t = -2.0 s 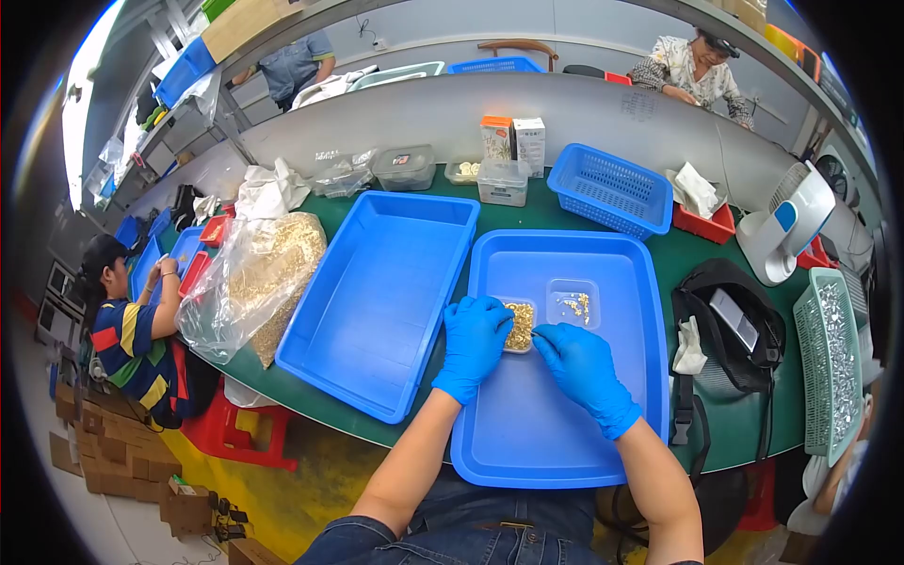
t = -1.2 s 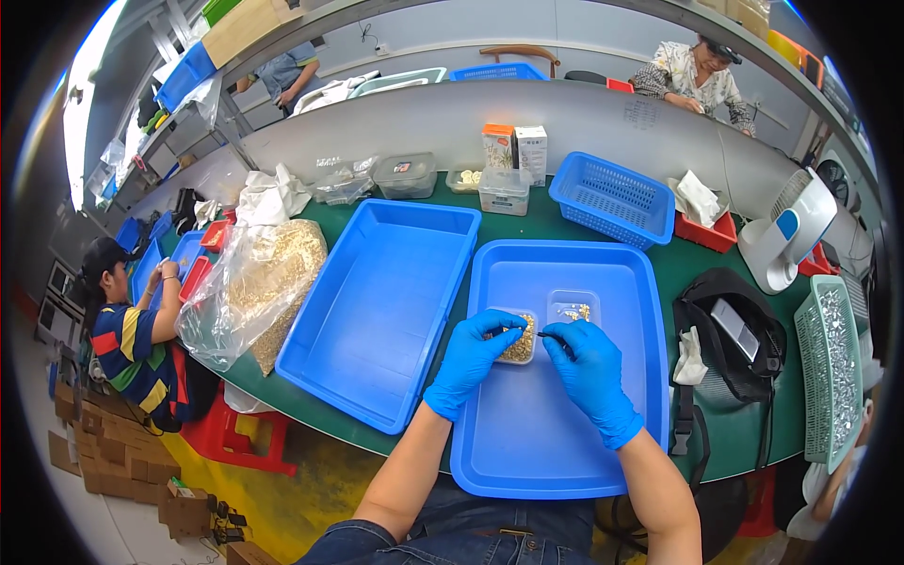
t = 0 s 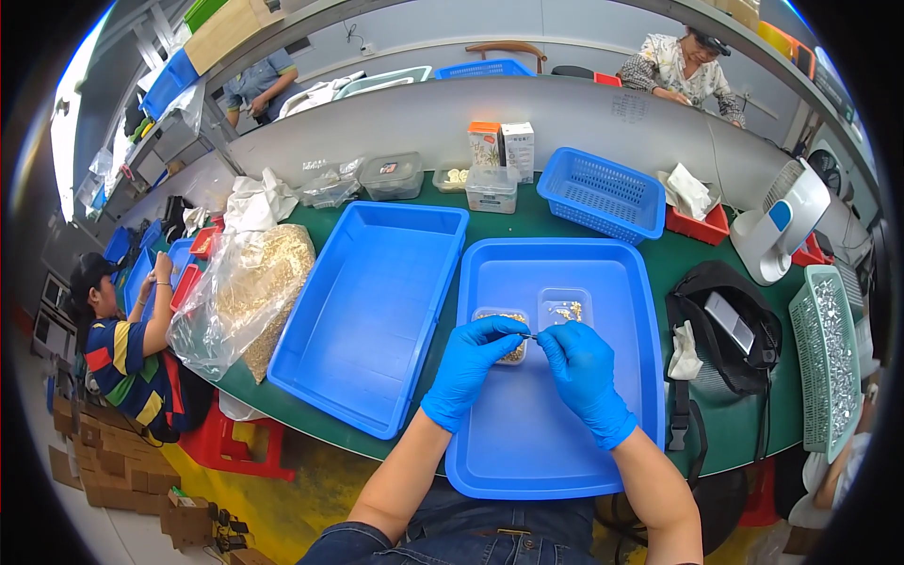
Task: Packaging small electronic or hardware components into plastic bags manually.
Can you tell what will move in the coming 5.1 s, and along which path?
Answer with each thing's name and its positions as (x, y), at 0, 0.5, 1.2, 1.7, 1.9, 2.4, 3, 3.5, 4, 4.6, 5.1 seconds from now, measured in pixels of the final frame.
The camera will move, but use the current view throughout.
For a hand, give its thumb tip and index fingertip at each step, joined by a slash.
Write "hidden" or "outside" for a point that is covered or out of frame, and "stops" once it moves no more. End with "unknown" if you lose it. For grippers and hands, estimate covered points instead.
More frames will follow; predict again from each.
thin dark metal pin tool: (533, 336) (551, 320) (551, 313) (532, 332) (559, 324) (572, 321) (542, 337) (532, 336) (539, 336) (539, 324) (538, 323)
left hand: (518, 339)/(525, 327) (513, 328)/(517, 301) (484, 307)/(519, 290) (491, 310)/(523, 300) (490, 311)/(520, 300) (498, 314)/(517, 298) (499, 333)/(499, 322) (508, 331)/(514, 322) (508, 333)/(515, 323) (512, 324)/(520, 299) (495, 314)/(518, 295)
right hand: (544, 341)/(546, 336) (559, 324)/(550, 327) (555, 325)/(547, 321) (539, 344)/(541, 336) (556, 333)/(559, 328) (569, 326)/(572, 324) (540, 345)/(541, 336) (538, 345)/(535, 333) (539, 341)/(540, 332) stops

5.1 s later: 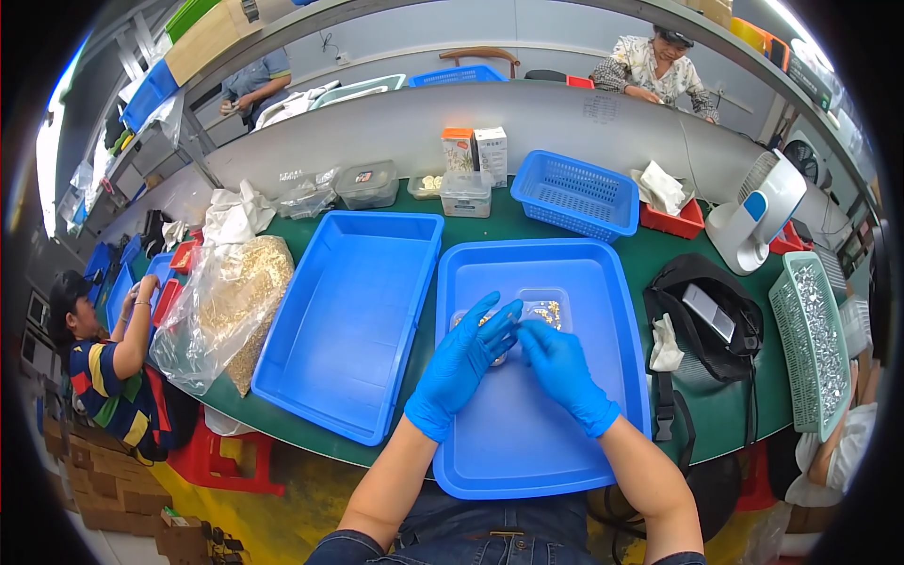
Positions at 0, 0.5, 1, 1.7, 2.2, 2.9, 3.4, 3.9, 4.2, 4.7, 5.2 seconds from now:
thin dark metal pin tool: (516, 323) (543, 321) (543, 321) (513, 337) (512, 335) (508, 338) (509, 338) (511, 336) (510, 339) (510, 336) (510, 329)
left hand: (472, 316)/(494, 296) (490, 326)/(506, 301) (477, 339)/(475, 319) (488, 334)/(490, 328) (486, 334)/(493, 327) (488, 335)/(498, 332) (490, 337)/(498, 331) (489, 335)/(496, 330) (492, 337)/(498, 333) (487, 338)/(492, 327) (467, 318)/(488, 293)
right hand: (517, 336)/(512, 331) (535, 332)/(537, 324) (542, 328)/(541, 323) (518, 346)/(513, 334) (519, 343)/(513, 331) (520, 350)/(517, 335) (518, 348)/(517, 335) (519, 347)/(519, 333) (521, 344)/(520, 333) (516, 346)/(519, 338) (510, 348)/(504, 337)

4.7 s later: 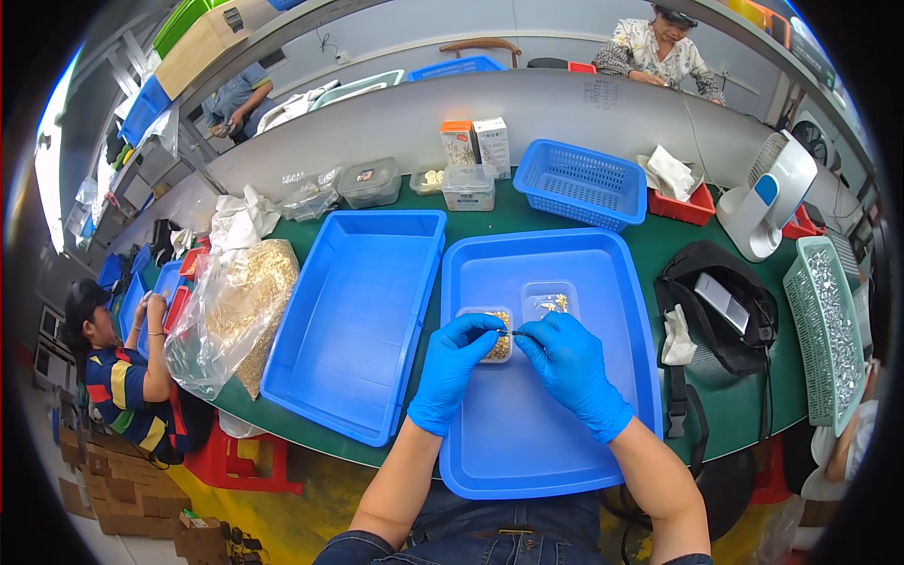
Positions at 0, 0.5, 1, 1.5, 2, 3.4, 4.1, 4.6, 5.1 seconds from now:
thin dark metal pin tool: (516, 333) (516, 326) (523, 323) (530, 330) (526, 342) (511, 333) (519, 335) (536, 314) (528, 321)
left hand: (493, 335)/(498, 324) (469, 317)/(492, 289) (467, 315)/(495, 288) (488, 322)/(505, 300) (489, 346)/(486, 332) (488, 330)/(493, 321) (498, 337)/(502, 322) (474, 316)/(505, 290) (471, 315)/(506, 289)
right hand: (521, 344)/(525, 335) (516, 345)/(510, 334) (523, 338)/(520, 329) (537, 343)/(539, 338) (528, 348)/(533, 347) (527, 346)/(518, 330) (522, 343)/(524, 333) (533, 325)/(530, 319) (532, 332)/(529, 322)

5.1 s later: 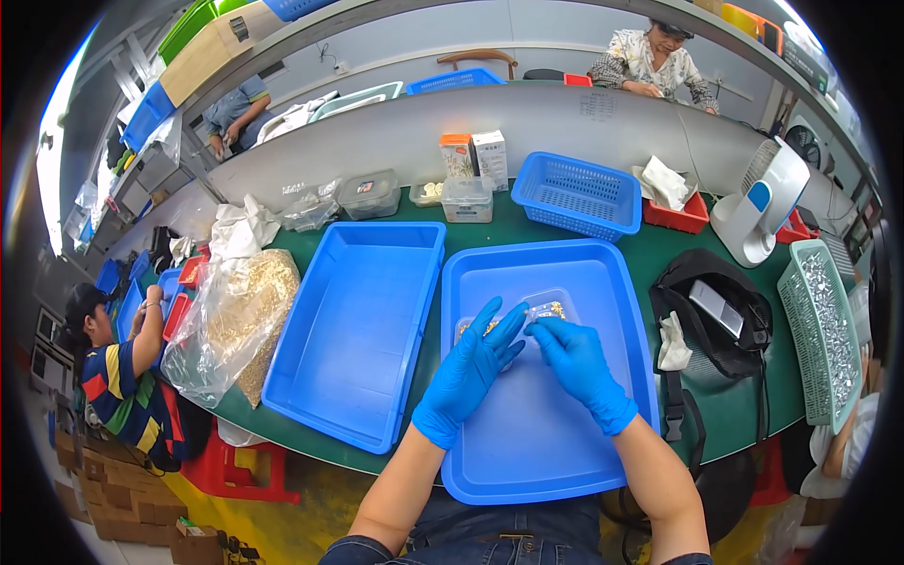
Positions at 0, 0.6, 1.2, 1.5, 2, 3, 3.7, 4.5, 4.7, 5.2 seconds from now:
thin dark metal pin tool: (527, 329) (517, 340) (524, 348) (527, 348) (520, 344) (547, 324) (525, 337) (582, 264) (572, 246) (587, 251)
left hand: (471, 324)/(505, 298) (489, 331)/(507, 306) (498, 341)/(504, 336) (499, 342)/(505, 334) (496, 341)/(503, 333) (477, 324)/(496, 306) (493, 332)/(503, 310) (488, 339)/(486, 336) (493, 338)/(492, 333) (493, 336)/(493, 332)
right hand: (530, 341)/(527, 331) (520, 353)/(516, 344) (519, 352)/(525, 343) (521, 351)/(526, 343) (520, 351)/(521, 340) (537, 336)/(540, 333) (532, 344)/(537, 341) (584, 268)/(581, 262) (571, 264)/(571, 258) (579, 264)/(582, 260)

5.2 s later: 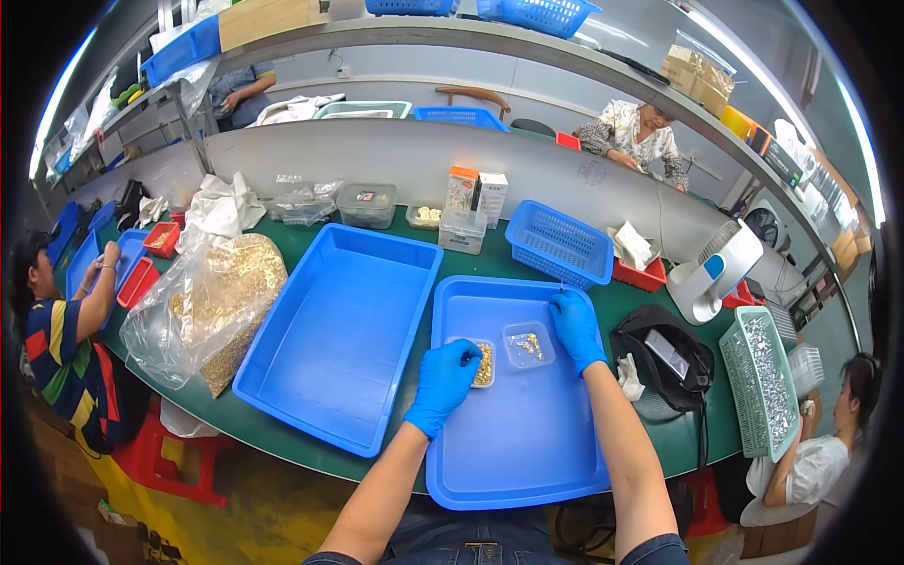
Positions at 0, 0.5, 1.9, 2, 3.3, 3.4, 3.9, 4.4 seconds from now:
thin dark metal pin tool: (559, 295) (556, 302) (504, 356) (503, 357) (507, 360) (501, 360) (511, 348) (512, 349)
left hand: (476, 358)/(476, 354) (482, 356)/(483, 345) (482, 352)/(481, 335) (482, 352)/(482, 338) (479, 358)/(482, 345) (483, 359)/(486, 344) (474, 339)/(490, 325) (478, 341)/(490, 327)
right hand: (551, 305)/(553, 303) (546, 314)/(547, 312) (507, 364)/(507, 356) (506, 364)/(508, 356) (509, 363)/(508, 357) (508, 364)/(508, 358) (505, 367)/(502, 358) (514, 361)/(511, 355)

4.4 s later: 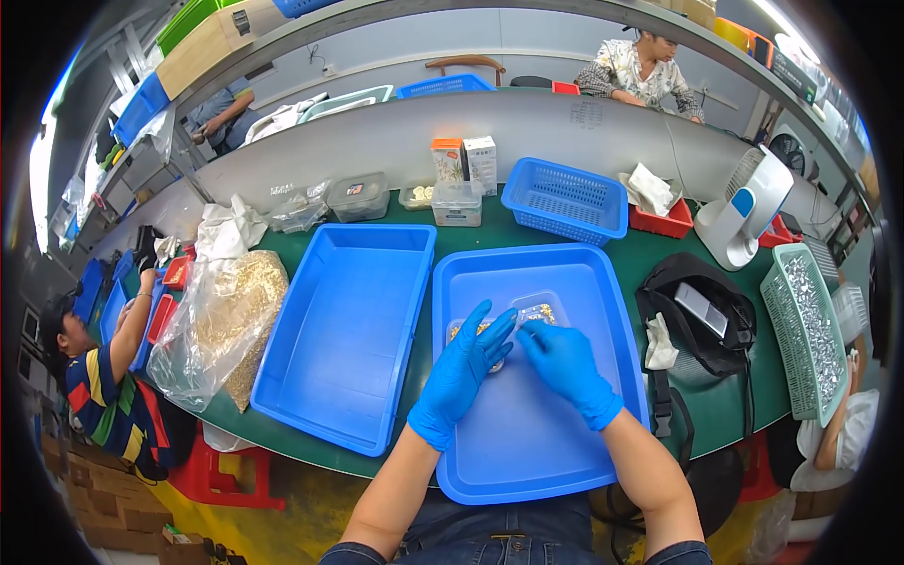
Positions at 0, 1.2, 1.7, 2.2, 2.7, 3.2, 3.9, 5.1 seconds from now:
thin dark metal pin tool: (520, 325) (540, 329) (514, 352) (510, 354) (508, 346) (505, 343) stops
left hand: (472, 323)/(491, 304) (477, 354)/(473, 339) (478, 351)/(474, 344) (481, 352)/(481, 340) (477, 342)/(477, 334) (481, 340)/(485, 332) stops
right hand: (521, 338)/(520, 331) (536, 333)/(542, 334) (512, 357)/(517, 354) (509, 361)/(511, 354) (514, 357)/(510, 346) (511, 353)/(505, 339) (511, 353)/(506, 339) (515, 345)/(512, 333)

